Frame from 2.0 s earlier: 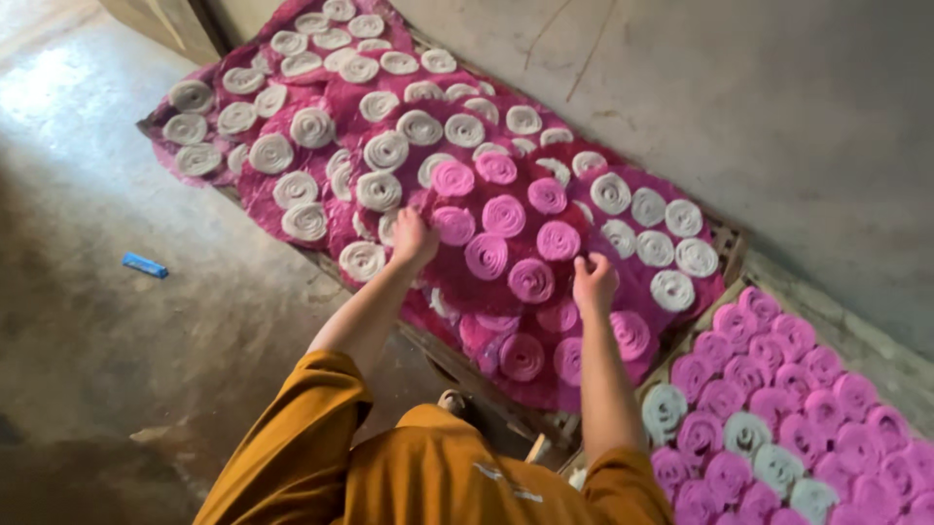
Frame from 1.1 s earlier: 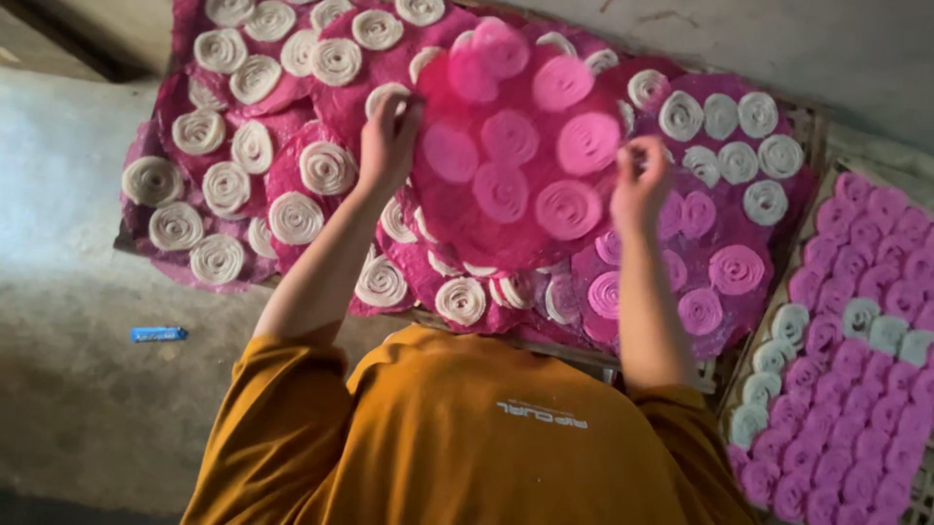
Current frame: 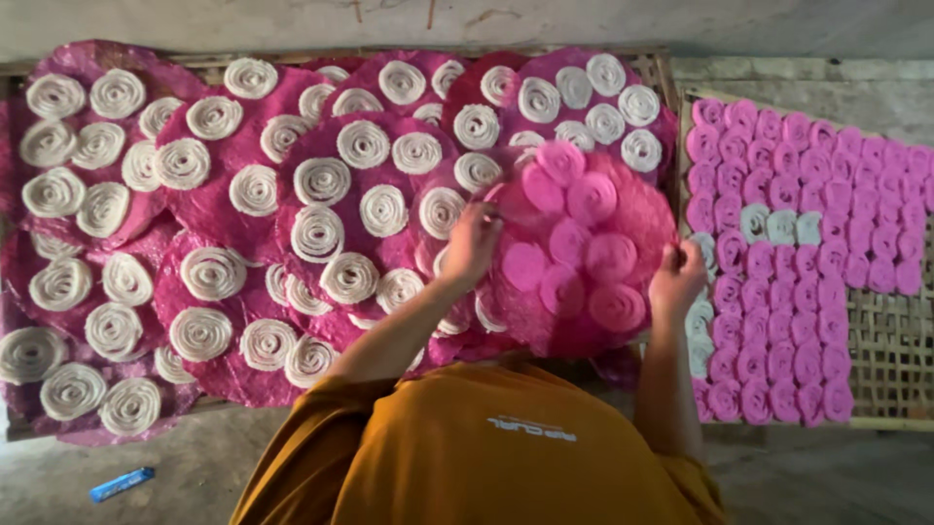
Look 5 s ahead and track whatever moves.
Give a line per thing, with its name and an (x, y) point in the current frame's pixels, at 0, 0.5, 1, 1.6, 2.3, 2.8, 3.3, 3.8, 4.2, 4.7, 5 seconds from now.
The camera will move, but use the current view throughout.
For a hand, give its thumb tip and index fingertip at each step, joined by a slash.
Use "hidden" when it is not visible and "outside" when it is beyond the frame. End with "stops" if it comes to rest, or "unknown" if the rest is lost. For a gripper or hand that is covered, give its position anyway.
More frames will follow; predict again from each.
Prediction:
red round mesh sheet: (581, 251) (592, 247) (574, 229) (538, 234) (494, 223) (564, 249) (816, 306) (855, 315) (870, 305) stops
stack of mesh sheets with coils: hidden (584, 262) (562, 240) (527, 242) (485, 228) (545, 252) (792, 311) (834, 322) (861, 327) (861, 327) hidden
pink dough coil: (560, 160) (573, 171) (559, 147) (523, 150) (482, 140) (525, 151) (759, 203) (803, 221) (776, 220) outside (878, 285)
pink dough coil: (543, 187) (559, 205) (548, 178) (512, 181) (472, 174) (526, 183) (768, 235) (814, 254) (816, 250) (819, 244) (820, 241)
pink dough coil: (591, 197) (595, 208) (580, 189) (547, 190) (510, 181) (543, 191) (775, 236) (819, 259) (782, 234) (741, 207) (809, 228)
pink dough coil: (569, 242) (593, 247) (590, 221) (556, 224) (511, 217) (596, 247) (859, 307) (909, 311) outside stops
pink dough coil: (610, 257) (622, 261) (607, 244) (574, 245) (535, 237) (591, 258) (834, 305) (874, 320) (887, 317) stops
pink dough coil: (524, 265) (537, 271) (508, 241) (474, 244) (435, 239) (488, 246) (736, 282) (789, 304) (784, 301) (778, 296) (778, 296)
pink dough coil: (562, 289) (585, 291) (568, 267) (535, 268) (494, 264) (570, 295) (830, 346) (875, 347) (893, 338) stops
pink dough coil: (616, 306) (627, 305) (607, 288) (577, 291) (540, 283) (602, 312) (845, 358) (881, 365) (892, 359) stops
left hand: (497, 225)/(494, 210) (518, 245)/(506, 219) (477, 210)/(454, 188) (447, 205)/(435, 193) (398, 202)/(395, 197) (458, 188)/(459, 184) (677, 218)/(672, 204) (749, 261)/(746, 247) (758, 233)/(742, 217) (740, 213)/(731, 202) (809, 231)/(798, 221)
right hand: (665, 245)/(673, 243) (643, 269)/(657, 251) (607, 255)/(636, 228) (585, 237)/(595, 223) (563, 232)/(579, 220) (593, 230)/(600, 203) (831, 273)/(828, 262) (841, 283)/(852, 272) (798, 239)/(795, 235) outside (863, 275)/(848, 254)

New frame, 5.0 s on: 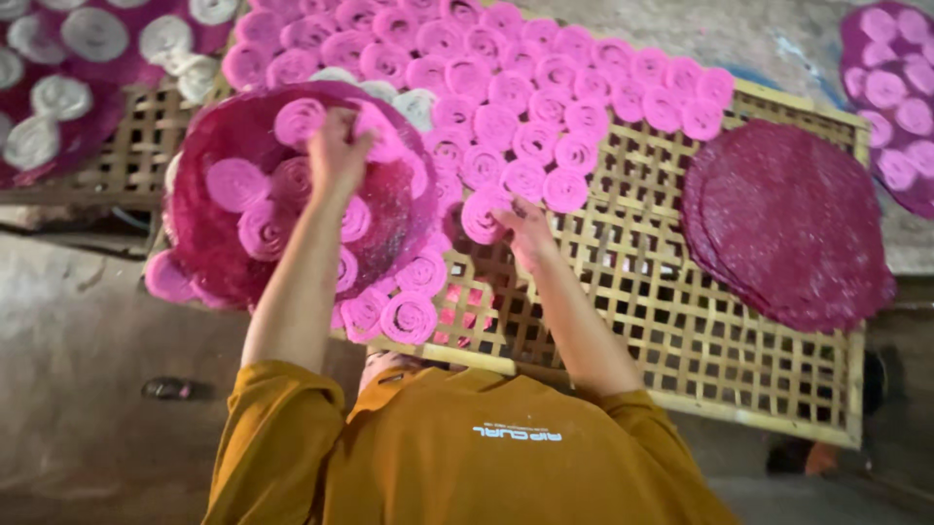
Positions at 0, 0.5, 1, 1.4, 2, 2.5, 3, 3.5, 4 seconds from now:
pink dough coil: (375, 134) (402, 183) (457, 231) (470, 253) stops
pink dough coil: (352, 219) (352, 219) (352, 219) (352, 219) (344, 228) (404, 274) (464, 292) stops
pink dough coil: (340, 268) (340, 268) (340, 268) (340, 268) (340, 268) (340, 268) (328, 278) (360, 304) (452, 338)
left hand: (373, 137)/(361, 124) (401, 185)/(393, 173) (452, 236)/(447, 215) (346, 214)/(347, 189) (341, 223)/(342, 206) (410, 295)/(407, 270) (330, 285)/(323, 252) (376, 304)/(370, 296) (373, 300)/(371, 279)
right hand: (496, 209)/(498, 188) (482, 206)/(484, 184) (499, 217)/(464, 225) (472, 260)/(470, 237) (477, 250)/(478, 216) (460, 272)/(426, 282) (472, 299)/(473, 275) (457, 306)/(450, 295) (464, 346)/(461, 327)

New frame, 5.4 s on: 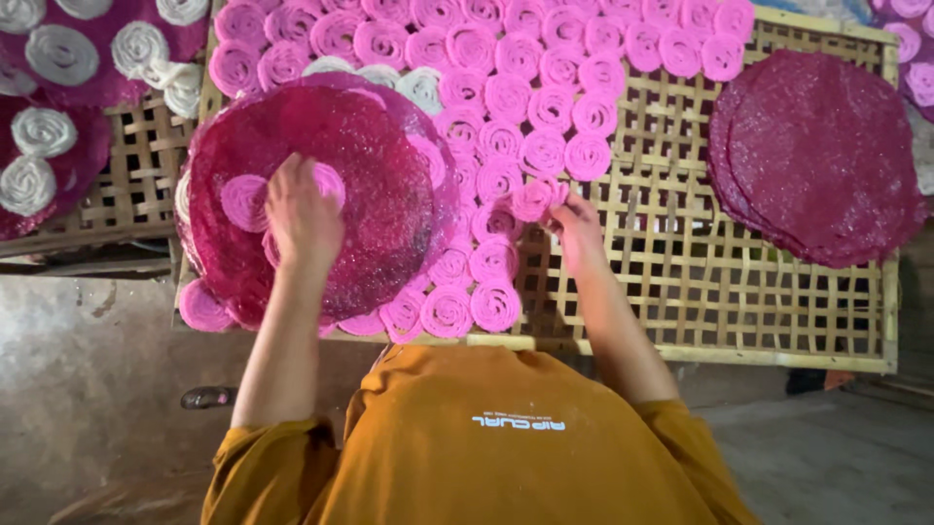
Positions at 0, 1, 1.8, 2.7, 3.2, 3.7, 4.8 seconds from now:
red round mesh sheet: (315, 201) (315, 201) (315, 201) (315, 201) (315, 201) (315, 201) (536, 165)
pink dough coil: (321, 187) (503, 235) (580, 200) (591, 204) stops
pink dough coil: (248, 201) (248, 201) (248, 201) (271, 203) (288, 214) (574, 251) hidden
pink dough coil: (280, 245) hidden hidden (557, 243) (549, 241) stops
left hand: (328, 186)/(303, 156) (469, 269)/(463, 228) (468, 233)/(475, 219) (287, 200)/(259, 176) (283, 215)/(265, 206) (484, 261)/(469, 217) (549, 287)/(559, 260)
right hand: (553, 207)/(546, 194) (516, 238)/(511, 225) (580, 208)/(594, 181) (568, 243)/(563, 233) (556, 248)/(568, 222) (571, 264)/(561, 263) (606, 225)/(612, 209)

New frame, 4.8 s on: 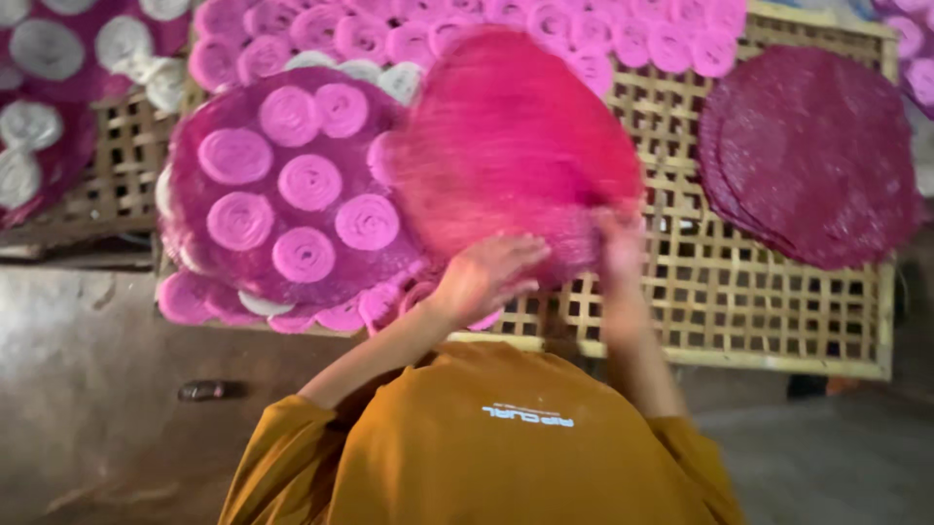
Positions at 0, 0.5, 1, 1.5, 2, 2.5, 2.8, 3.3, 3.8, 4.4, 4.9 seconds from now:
red round mesh sheet: (518, 153) (728, 181) stops
pink dough coil: (388, 157) (389, 155) (511, 241) (524, 280) (522, 273) (524, 265) stops
pink dough coil: (366, 222) (366, 222) (366, 222) (366, 222) (384, 228) (530, 271) (522, 316) (518, 316) (520, 301) stops
pink dough coil: (304, 254) (304, 254) (304, 254) (304, 254) (304, 254) (304, 254) (304, 254) (357, 266) (555, 276) (569, 260) (568, 261)
pink dough coil: (289, 115) (289, 115) (289, 115) (289, 115) (289, 115) (289, 115) (289, 115) (289, 115) (289, 115) (304, 96) (537, 241)
left hand: (529, 276)/(539, 249) (385, 162)/(370, 148) (490, 257)/(489, 234) (384, 239)/(378, 218) (376, 234)/(360, 213) (418, 262)/(413, 213) (309, 248)/(295, 211) (368, 263)/(353, 256) (386, 187)/(384, 165) (332, 112)/(330, 88) (499, 246)/(499, 218)
right hand: (596, 217)/(602, 200) (826, 247)/(836, 234) (535, 243)/(526, 230) (536, 286)/(535, 267) (538, 282)/(546, 255) (546, 280)/(550, 271) (524, 318)/(525, 294) (515, 303)/(525, 273) (569, 269)/(566, 253) (568, 258)/(589, 231) (566, 231)/(542, 215)

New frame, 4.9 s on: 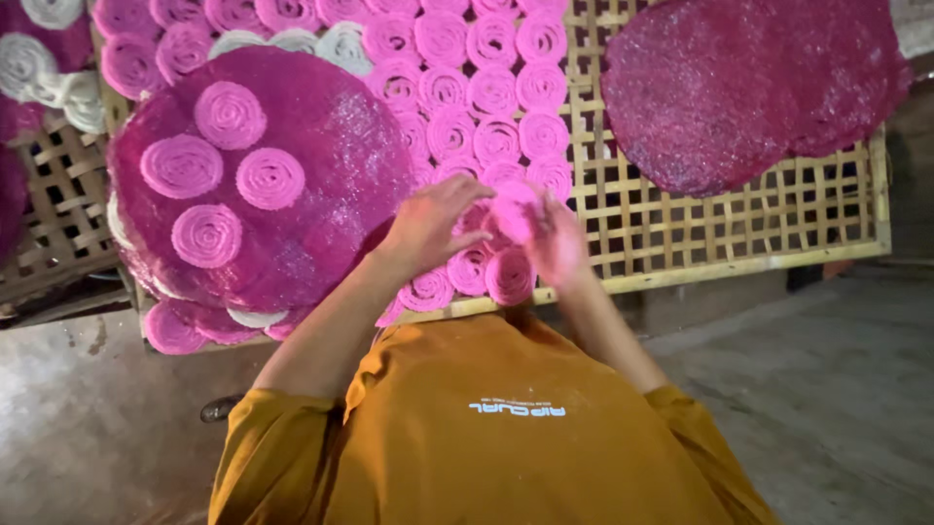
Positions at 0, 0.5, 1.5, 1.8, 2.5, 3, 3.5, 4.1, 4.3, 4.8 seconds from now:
red round mesh sheet: (703, 99) (703, 99) (703, 99) (703, 99) (713, 91) (706, 97) (764, 46) (792, 55) (874, 20) outside
stack of dark red mesh sheets: (817, 58) (817, 58) (817, 58) (817, 58) (817, 58) (817, 58) (772, 58) (799, 68) (880, 31) outside
pink dough coil: (515, 211) (559, 278) (540, 261) stops
pink dough coil: (231, 115) (231, 115) (613, 21) (600, 2) outside stops
pink dough coil: (270, 178) (270, 178) (270, 178) (270, 178) (284, 164) (300, 177) (402, 212) (448, 178) (434, 194) (415, 218)
left hand: (478, 222)/(474, 193) (223, 122)/(177, 95) (298, 152)/(253, 125) (277, 151)/(240, 125) (268, 165)/(241, 163) (296, 181)/(260, 172) (391, 217)/(367, 212) (451, 184)/(431, 168) (438, 197)/(416, 181) (417, 225)/(398, 205)
right hand: (545, 195)/(519, 182) (559, 281)/(569, 255) (613, 18)/(605, 8) (598, 6)/outside (750, 61)/(791, 40) (771, 103)/(814, 102) (841, 59)/(880, 85) (855, 77)/(859, 54) outside outside

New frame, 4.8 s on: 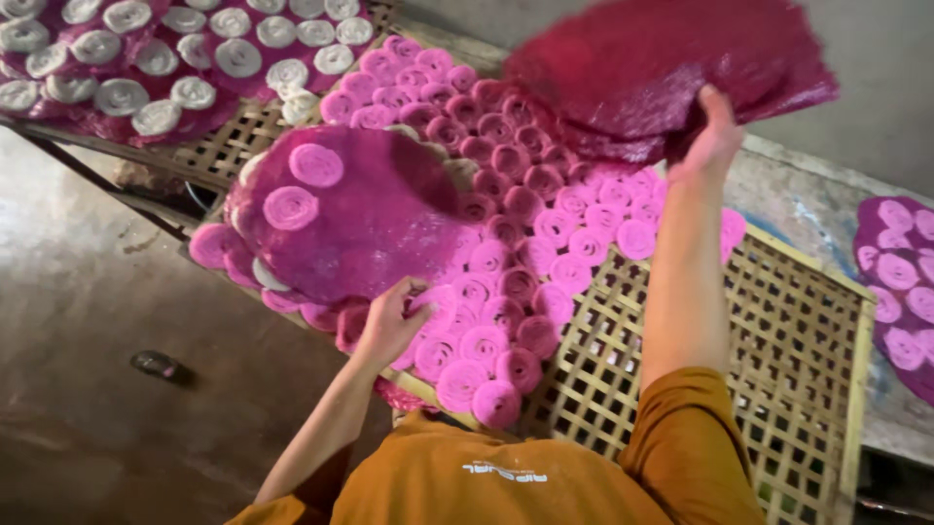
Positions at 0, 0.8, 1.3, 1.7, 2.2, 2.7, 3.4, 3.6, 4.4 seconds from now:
red round mesh sheet: (664, 70) (554, 153) stops
purple round mesh sheet: (347, 216) (347, 216) (326, 202) (433, 248) (484, 311) stops
stack of dark red mesh sheets: (664, 80) (553, 156) stops
pink dough coil: (430, 306) (594, 318) (660, 255) (651, 251) (660, 253) stops
pink dough coil: (315, 163) (315, 163) (327, 161) (388, 198) (458, 241) (547, 226) (704, 266) stops
pink dough coil: (290, 207) (290, 207) (306, 203) (370, 242) (440, 285) (449, 295) (468, 305) (514, 304) (612, 263)
left hand: (430, 307)/(426, 286) (474, 279)/(465, 229) (396, 220)/(395, 217) (468, 268)/(485, 258) (439, 277)/(433, 250) (440, 297)/(437, 285) (472, 312)/(463, 285) (525, 312)/(509, 287) (554, 367)/(561, 345)
right hand: (703, 94)/(709, 77) (603, 318)/(605, 306) (672, 250)/(677, 245) (674, 250)/(683, 247) (487, 273)/(483, 252) (568, 223)/(558, 215) (717, 268)/(728, 266) (631, 285)/(612, 296) (615, 259)/(625, 246)

